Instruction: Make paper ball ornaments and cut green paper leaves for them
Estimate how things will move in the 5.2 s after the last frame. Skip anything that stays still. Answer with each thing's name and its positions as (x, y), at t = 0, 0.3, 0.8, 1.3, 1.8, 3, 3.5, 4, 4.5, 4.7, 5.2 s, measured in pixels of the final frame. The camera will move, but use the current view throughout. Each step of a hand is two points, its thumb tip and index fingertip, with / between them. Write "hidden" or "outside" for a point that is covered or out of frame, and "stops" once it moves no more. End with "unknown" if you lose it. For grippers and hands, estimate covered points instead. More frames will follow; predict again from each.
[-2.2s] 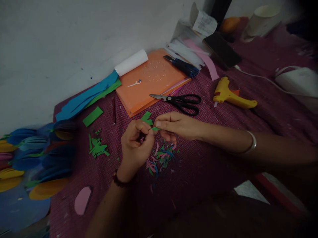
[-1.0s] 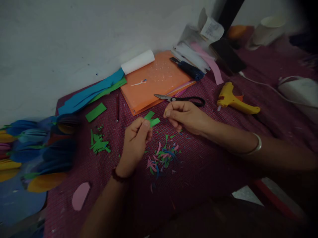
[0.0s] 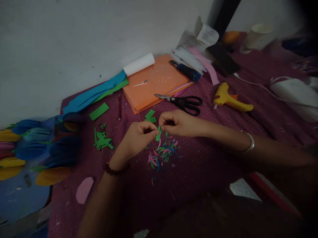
black-handled scissors: (178, 102) (178, 102) (182, 94) (161, 117) (161, 126) stops
green paper leaf piece: (158, 134) (143, 117) (135, 114) (126, 110) (128, 112) (133, 113) (133, 111) (134, 112) (134, 112) (135, 113) (139, 115)
left hand: (160, 131)/(158, 136) (150, 120)/(144, 120) (139, 114)/(133, 116) (129, 108)/(123, 115) (130, 109)/(127, 119) (136, 111)/(132, 118) (136, 111)/(135, 115) (136, 111)/(135, 116) (136, 111)/(135, 116) (138, 112)/(136, 117) (144, 115)/(143, 120)
right hand: (164, 125)/(164, 125) (186, 106)/(180, 102) (190, 98)/(186, 92) (179, 131)/(159, 114) (170, 138)/(155, 123) (170, 134)/(157, 123) (171, 134)/(159, 122) (170, 134)/(159, 123) (170, 134)/(159, 124) stops

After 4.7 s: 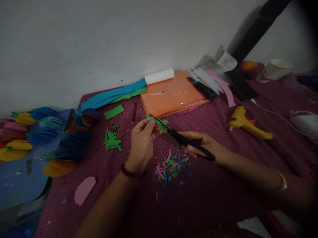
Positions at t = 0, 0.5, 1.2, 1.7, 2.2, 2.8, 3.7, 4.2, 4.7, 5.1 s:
black-handled scissors: (179, 137) (180, 138) (182, 137) (183, 138) (185, 138) (187, 138) (185, 137) (186, 107) (191, 111) (191, 111)
green paper leaf piece: (153, 120) (156, 122) (158, 123) (159, 125) (159, 127) (158, 129) (158, 130) (156, 122) stops
left hand: (156, 120)/(154, 124) (161, 124)/(160, 129) (163, 125)/(161, 129) (160, 124)/(160, 130) (159, 125)/(158, 132) (159, 127)/(157, 134) (159, 127)/(157, 133) (161, 128)/(158, 126) (162, 127)/(159, 129) (165, 127)/(161, 125)
right hand: (185, 150)/(173, 135) (187, 151)/(172, 134) (188, 149)/(173, 135) (189, 148)/(174, 135) (191, 148)/(177, 135) (194, 148)/(179, 135) (191, 145)/(179, 132) (185, 119)/(180, 119) (162, 129)/(164, 133) (162, 127)/(167, 130)

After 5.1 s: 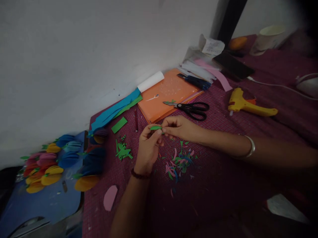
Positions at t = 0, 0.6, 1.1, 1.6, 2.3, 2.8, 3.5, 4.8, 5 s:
green paper leaf piece: (156, 128) (159, 127) (161, 129) (161, 130) (161, 130) (160, 128) (163, 128) (161, 129) (161, 132)
left hand: (162, 131)/(159, 129) (158, 130)/(156, 127) (159, 130)/(157, 129) (159, 130)/(157, 129) (157, 126)/(162, 133) (145, 123)/(158, 129) (161, 132)/(161, 126) (153, 126)/(157, 128) (159, 126)/(162, 139)
right hand: (160, 131)/(165, 132) (162, 127)/(165, 133) (163, 129)/(166, 134) (162, 131)/(165, 134) (164, 128)/(168, 131) (163, 130)/(168, 131) (164, 128)/(167, 128) (166, 129)/(168, 130) (167, 129)/(169, 132)

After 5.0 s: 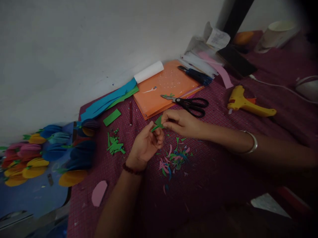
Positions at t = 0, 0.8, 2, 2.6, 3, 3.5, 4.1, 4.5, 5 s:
black-handled scissors: (185, 103) (183, 102) (177, 114) (170, 124) stops
green paper leaf piece: (157, 127) (143, 128) (140, 108) (145, 110) stops
left hand: (155, 120)/(158, 134) (148, 130)/(142, 131) (142, 107)/(141, 113) (147, 109)/(143, 114) (147, 110)/(143, 116) (147, 110)/(143, 116) (149, 110)/(147, 115) (151, 110)/(150, 114) (152, 110)/(151, 114)
right hand: (163, 124)/(165, 127) (188, 109)/(181, 99) (189, 119)/(178, 123) (176, 133)/(164, 128) (173, 134)/(163, 128) (173, 134)/(164, 127) (172, 133)/(163, 127) (173, 133)/(164, 128) (175, 132)/(170, 133)

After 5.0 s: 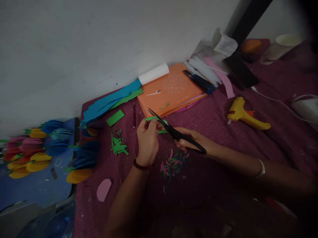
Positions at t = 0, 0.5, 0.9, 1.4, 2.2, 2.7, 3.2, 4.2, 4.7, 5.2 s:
black-handled scissors: (175, 133) (175, 133) (176, 133) (177, 133) (177, 133) (178, 134) (178, 133) (178, 134) (187, 108) (187, 107)
green paper leaf piece: (152, 118) (152, 119) (153, 119) (153, 119) (154, 119) (153, 120) (154, 120) (153, 121) (156, 120) (178, 137)
left hand: (158, 118)/(156, 122) (159, 119)/(158, 122) (159, 118)/(158, 122) (159, 120)/(157, 124) (158, 121)/(155, 123) (158, 121)/(155, 123) (158, 122)/(154, 125) (156, 123)/(154, 125) (159, 123)/(159, 123) (181, 139)/(187, 139)
right hand: (179, 142)/(173, 140) (179, 141)/(172, 139) (179, 141)/(172, 139) (180, 142)/(170, 135) (180, 141)/(169, 132) (181, 141)/(170, 133) (181, 141)/(170, 133) (179, 143)/(170, 136) (193, 116)/(189, 110) (192, 139)/(185, 144)

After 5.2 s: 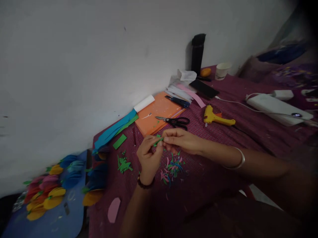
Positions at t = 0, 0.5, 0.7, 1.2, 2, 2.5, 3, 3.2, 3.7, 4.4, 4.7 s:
green paper leaf piece: (158, 140) (150, 138) (150, 137) (155, 136) (147, 136) (137, 153) (142, 143) (149, 133) (151, 120) (153, 120) (148, 123)
small green paper leaf: (151, 151) (151, 151) (151, 151) (151, 151) (151, 151) (150, 146) (149, 141) (153, 134) (152, 119) stops
left hand: (162, 142)/(164, 140) (153, 138)/(157, 139) (153, 139)/(154, 138) (153, 135)/(154, 139) (145, 139)/(144, 142) (140, 156)/(137, 159) (144, 147)/(145, 146) (151, 134)/(151, 138) (150, 122)/(151, 125) (153, 123)/(154, 127) (152, 128)/(152, 126)
right hand: (163, 138)/(165, 145) (155, 136)/(158, 141) (153, 137)/(157, 140) (157, 132)/(162, 135) (153, 133)/(155, 135) (153, 151)/(152, 152) (151, 140)/(152, 140) (152, 134)/(154, 134) (150, 121)/(149, 120) (151, 121)/(152, 123) (151, 120)/(154, 120)

